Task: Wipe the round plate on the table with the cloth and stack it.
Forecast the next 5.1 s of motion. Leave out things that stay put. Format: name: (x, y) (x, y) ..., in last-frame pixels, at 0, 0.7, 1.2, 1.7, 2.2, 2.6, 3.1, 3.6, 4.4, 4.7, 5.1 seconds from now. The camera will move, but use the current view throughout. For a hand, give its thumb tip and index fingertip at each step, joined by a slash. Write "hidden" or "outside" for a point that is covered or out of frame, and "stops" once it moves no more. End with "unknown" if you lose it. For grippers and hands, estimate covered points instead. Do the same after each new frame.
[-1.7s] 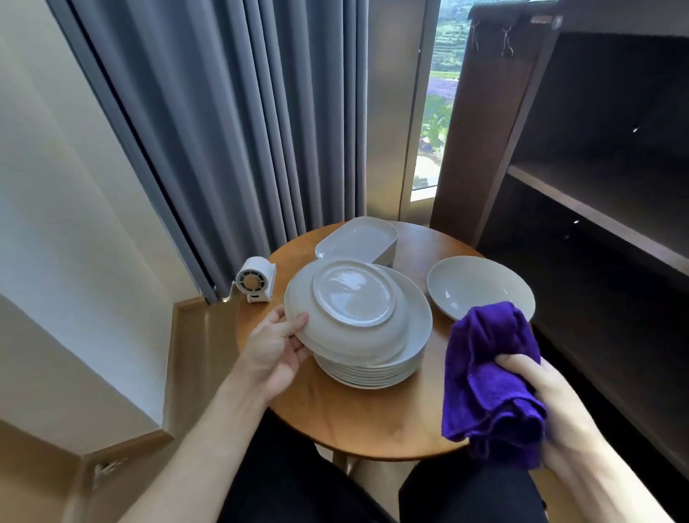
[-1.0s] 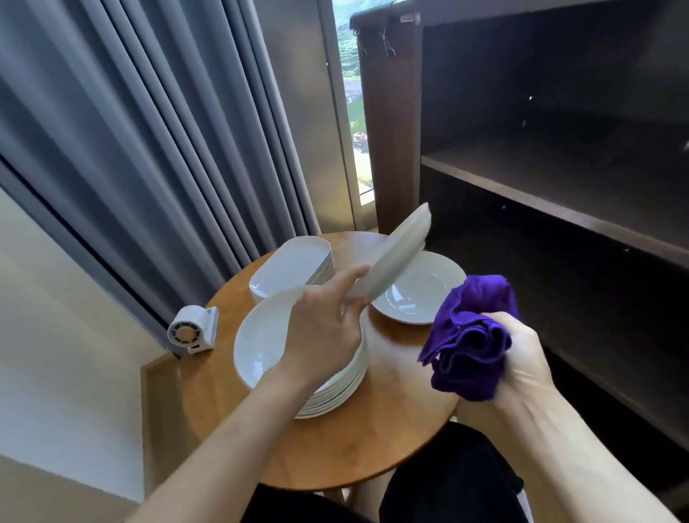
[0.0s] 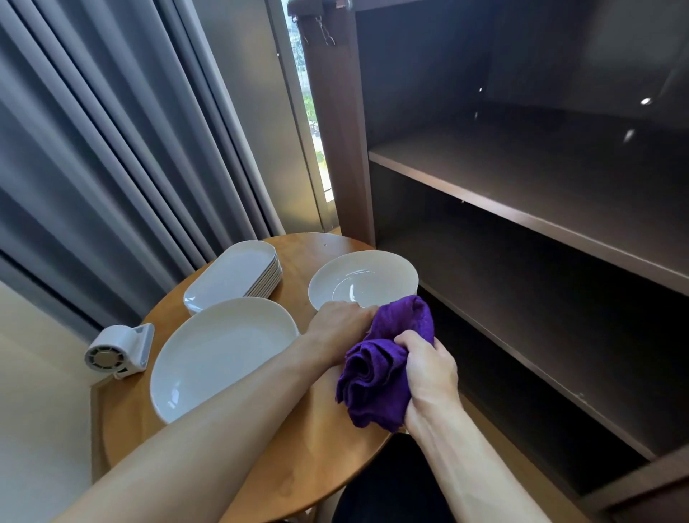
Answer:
purple cloth: (382, 364) (378, 372) (318, 401) (252, 336) (242, 399) (269, 321) (216, 391) (223, 405) (309, 385) (324, 363) (324, 371)
round white plate: (224, 356) (224, 356) (224, 356) (224, 356) (224, 356) (224, 356) (224, 356) (224, 356) (218, 364) (203, 344) (182, 349)
left hand: (372, 319)/(373, 311) (240, 381)/(238, 339) (199, 430)/(162, 366) (206, 428)/(132, 358) (192, 435)/(103, 360) (205, 431)/(123, 360) (199, 432)/(124, 359) (211, 438)/(206, 404) (195, 426)/(205, 421) (148, 391)/(157, 380) (96, 359)/(116, 343)
right hand: (393, 340)/(397, 333) (374, 347)/(371, 340) (317, 375)/(304, 352) (201, 341)/(229, 316) (176, 400)/(214, 395) (216, 321)/(244, 314) (172, 393)/(206, 393) (192, 467)/(231, 377) (306, 382)/(303, 339) (317, 361)/(322, 324) (320, 365)/(318, 331)

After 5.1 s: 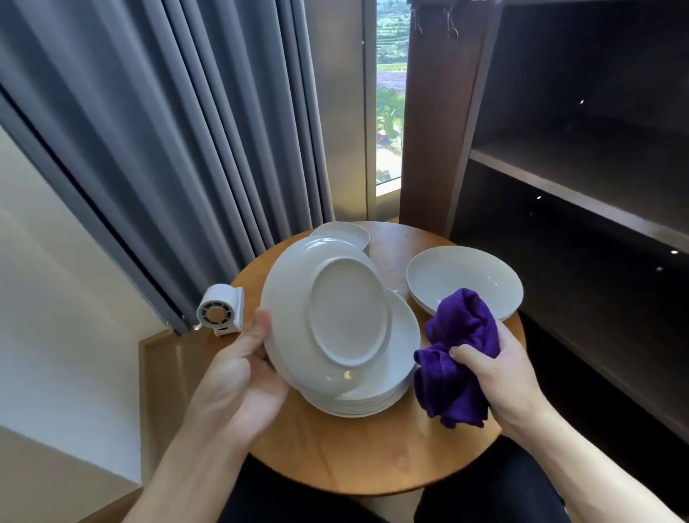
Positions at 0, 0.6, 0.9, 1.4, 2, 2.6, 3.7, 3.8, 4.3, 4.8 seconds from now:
purple cloth: (455, 358) (453, 362) (440, 357) (328, 327) (354, 307) (360, 286) (259, 390) (271, 356) (318, 408) (489, 439)
round white plate: (326, 315) (323, 335) (336, 335) (332, 336) (339, 333) (342, 335) (327, 331) (333, 333) stops
left hand: (270, 310)/(288, 298) (258, 335)/(273, 323) (274, 341)/(279, 342) (276, 338)/(286, 340) (278, 337)/(287, 338) (276, 336)/(289, 340) (258, 332)/(269, 353) (237, 322)/(272, 343) (267, 327)/(293, 331) (287, 348)/(292, 339)
right hand: (448, 351)/(452, 318) (443, 356)/(449, 326) (424, 330)/(445, 299) (298, 305)/(307, 274) (322, 263)/(330, 266) (317, 259)/(341, 266) (239, 361)/(263, 345) (250, 321)/(264, 306) (313, 431)/(312, 390) (491, 385)/(474, 370)

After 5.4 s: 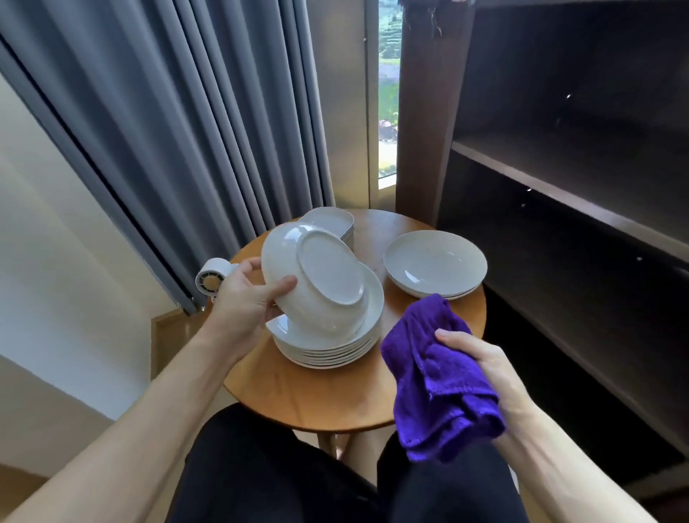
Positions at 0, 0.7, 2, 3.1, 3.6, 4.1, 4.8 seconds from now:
purple cloth: (436, 380) (476, 347) (474, 352) (351, 305) (284, 312) (375, 314) (315, 306)
round white plate: (313, 284) (432, 240) (434, 259) stops
left hand: (297, 277)/(279, 260) (422, 266)/(440, 252) (442, 318)/(443, 280) (298, 348)/(278, 317) (298, 343)/(244, 277) (299, 345)/(255, 284) (299, 346)/(252, 278)
right hand: (428, 338)/(413, 344) (484, 312)/(477, 306) (478, 319)/(475, 317) (328, 279)/(334, 261) (266, 304)/(280, 300) (335, 297)/(357, 286) (277, 288)/(289, 274)

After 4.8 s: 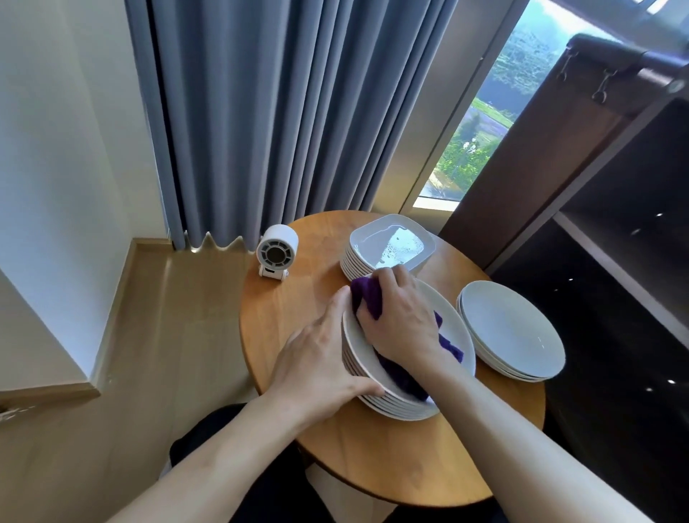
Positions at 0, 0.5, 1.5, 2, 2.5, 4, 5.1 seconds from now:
purple cloth: (396, 336) (434, 397) (427, 384) (437, 418) (483, 464) (425, 404) (425, 312)
round white plate: (409, 339) (409, 339) (409, 339) (408, 334) (427, 329) (390, 329) (387, 329)
left hand: (389, 390)/(354, 281) (388, 389)/(358, 294) (387, 381)/(377, 355) (385, 381)/(367, 367) (428, 361)/(405, 368) (345, 296)/(365, 297) (354, 330)/(352, 303)
right hand: (361, 299)/(374, 285) (412, 377)/(407, 359) (384, 358)/(396, 330) (428, 434)/(442, 364) (466, 449)/(511, 408) (405, 395)/(444, 341) (423, 269)/(429, 285)

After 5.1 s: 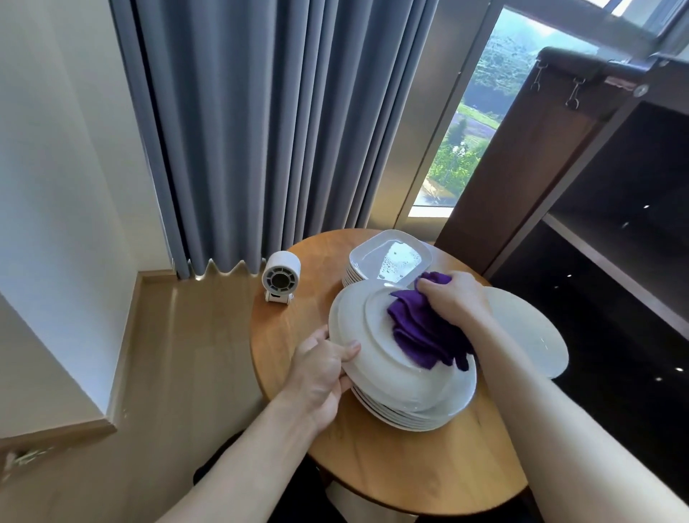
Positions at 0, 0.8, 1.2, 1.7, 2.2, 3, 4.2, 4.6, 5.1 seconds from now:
purple cloth: (427, 324) (400, 346) (372, 366) (383, 392) (451, 357) (429, 333) (514, 433) (518, 419) (558, 398)
round white plate: (392, 344) (387, 343) (391, 338) (388, 337) (390, 345) (391, 343) (399, 333) (499, 292) (517, 316)
left hand: (361, 348)/(356, 322) (366, 347)/(365, 323) (337, 308)/(371, 314) (355, 339)/(360, 330) (356, 342)/(358, 324) (359, 336)/(360, 319) (391, 342)/(379, 309) (488, 329)/(518, 305) (520, 361)/(545, 343)
right hand: (421, 282)/(429, 298) (389, 286)/(405, 285) (370, 319)/(382, 297) (371, 419)/(370, 381) (437, 309)/(442, 312) (424, 289)/(432, 291) (516, 394)/(515, 372) (543, 382)/(537, 380) (597, 375)/(590, 371)

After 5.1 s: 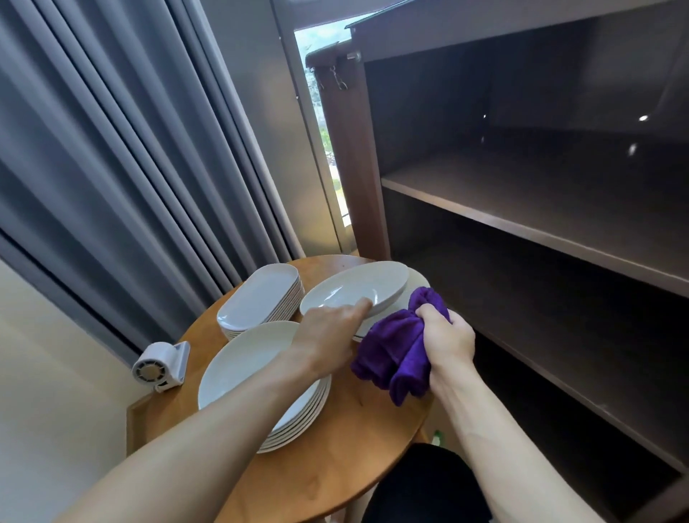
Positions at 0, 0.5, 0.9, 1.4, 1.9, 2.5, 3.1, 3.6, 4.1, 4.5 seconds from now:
purple cloth: (398, 347) (407, 346) (400, 355) (358, 387) (308, 392) (256, 436) (255, 399) (324, 364) (252, 452) (269, 443)
round white plate: (354, 291) (376, 293) stops
left hand: (354, 333)/(367, 306) (384, 333)/(384, 320) (360, 359)/(369, 333) (223, 449)/(223, 426) (222, 436)/(212, 398) (215, 438)/(168, 376) (215, 436)/(166, 380) (226, 443)/(218, 412) (233, 441)/(197, 386) (231, 443)/(238, 413)
right hand: (420, 309)/(416, 308) (424, 306)/(423, 305) (406, 313)/(407, 312) (350, 351)/(344, 339) (273, 357)/(284, 342) (207, 417)/(231, 408) (207, 391)/(225, 376) (278, 348)/(287, 331) (200, 453)/(246, 409) (271, 463)/(258, 403)

